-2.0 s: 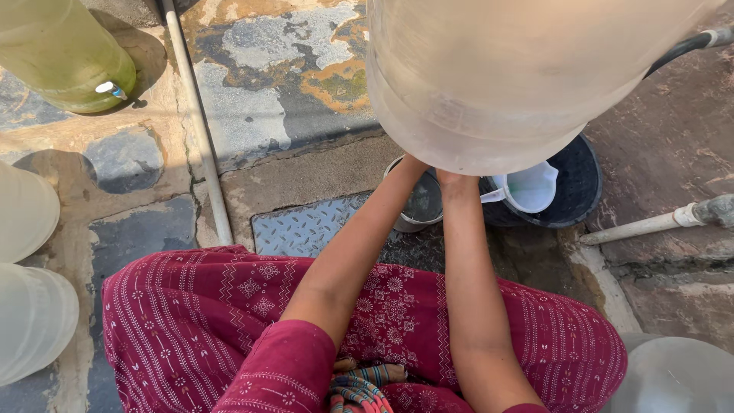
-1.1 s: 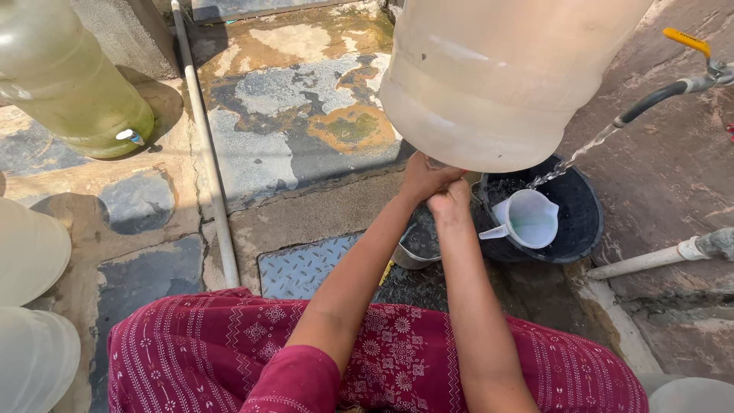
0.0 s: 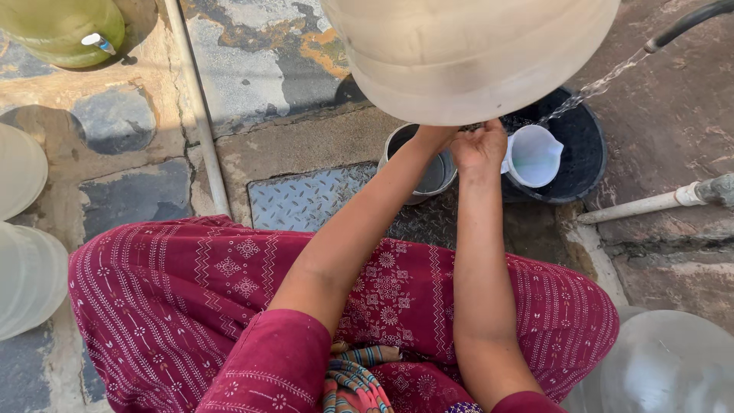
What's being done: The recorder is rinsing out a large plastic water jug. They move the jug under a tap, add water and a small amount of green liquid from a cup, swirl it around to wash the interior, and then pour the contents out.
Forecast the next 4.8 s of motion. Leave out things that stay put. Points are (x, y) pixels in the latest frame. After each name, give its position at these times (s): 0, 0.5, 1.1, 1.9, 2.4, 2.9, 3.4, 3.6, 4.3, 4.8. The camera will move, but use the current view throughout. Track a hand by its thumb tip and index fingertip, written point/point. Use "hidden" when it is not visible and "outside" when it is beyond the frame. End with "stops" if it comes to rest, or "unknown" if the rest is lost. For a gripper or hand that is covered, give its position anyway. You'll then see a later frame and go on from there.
large clear plastic water jug: (464, 46) (270, 73) (325, 117) (325, 120) (325, 120) (313, 134) (310, 124) (308, 119) (304, 110) (306, 111)
white plastic mug with handle and spout: (533, 156) (533, 156) (542, 99) (530, 109) (527, 96) (332, 50) outside outside outside outside
left hand: (483, 97)/(476, 79) outside (304, 30)/(372, 54) (299, 36)/(364, 69) (303, 48)/(325, 90) (336, 94)/(294, 55) (326, 73)/(282, 47) (324, 67)/(283, 40) (320, 63)/(286, 37) (334, 80)/(289, 43)
right hand: (491, 101)/(480, 88) (445, 131)/(446, 123) (537, 126)/(543, 129) (505, 135)/(515, 139) (529, 98)/(541, 105) (396, 75)/(417, 77) (361, 39)/(378, 36) (365, 30)/(384, 27) (362, 23)/(380, 17) (372, 5)/(389, 12)

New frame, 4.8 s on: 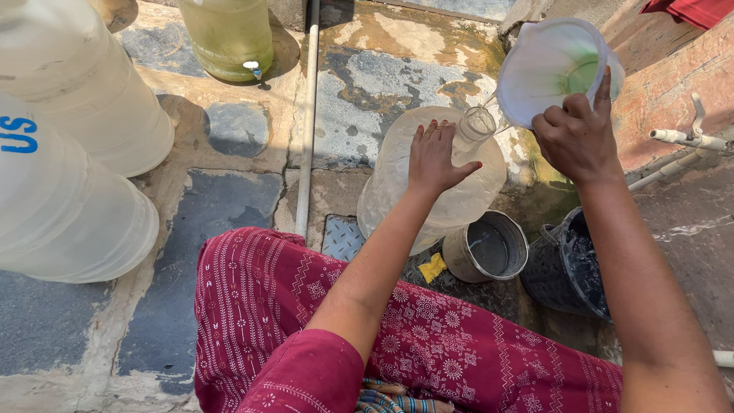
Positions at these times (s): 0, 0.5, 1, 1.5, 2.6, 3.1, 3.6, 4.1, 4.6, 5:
large clear plastic water jug: (431, 178) (436, 176) (442, 180) (454, 183) (504, 154) (433, 123) (502, 116) (398, 187) (452, 128) (430, 142)
white plastic mug with handle and spout: (557, 75) (552, 71) (572, 95) (612, 292) (623, 281) stops
left hand: (478, 165)/(450, 126) (480, 161)/(450, 126) (459, 147)/(456, 123) (445, 159)/(447, 139) (363, 178)/(374, 181) (309, 194)/(325, 181) (340, 92)/(335, 84) (352, 110)/(317, 120) (368, 88)/(337, 62) (358, 87)/(329, 77)
right hand: (538, 123)/(551, 132) (540, 122)/(544, 131) (546, 143)/(549, 143) (582, 279)/(597, 285) unknown

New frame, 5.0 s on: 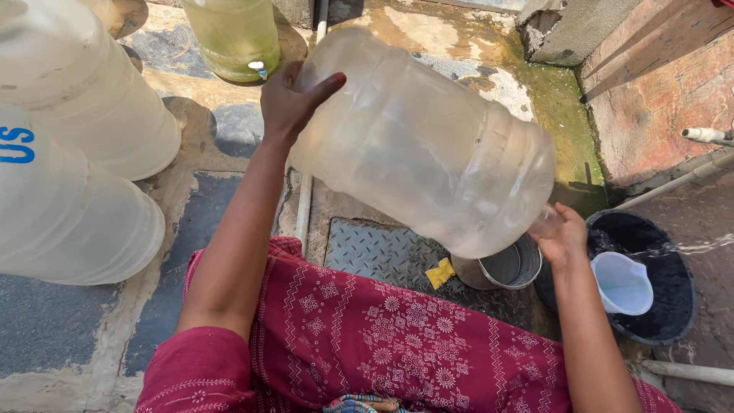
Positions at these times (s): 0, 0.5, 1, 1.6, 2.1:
large clear plastic water jug: (419, 143) (421, 156) (455, 106) (407, 178) (416, 151)
left hand: (335, 91)/(310, 82) (339, 104)/(315, 110) (250, 61)/(274, 52) (331, 105)/(303, 127) (315, 101)/(298, 99)
right hand: (561, 206)/(543, 200) (559, 205)/(536, 207) (626, 185)/(612, 168) (546, 203)/(525, 209) (558, 195)/(539, 195)

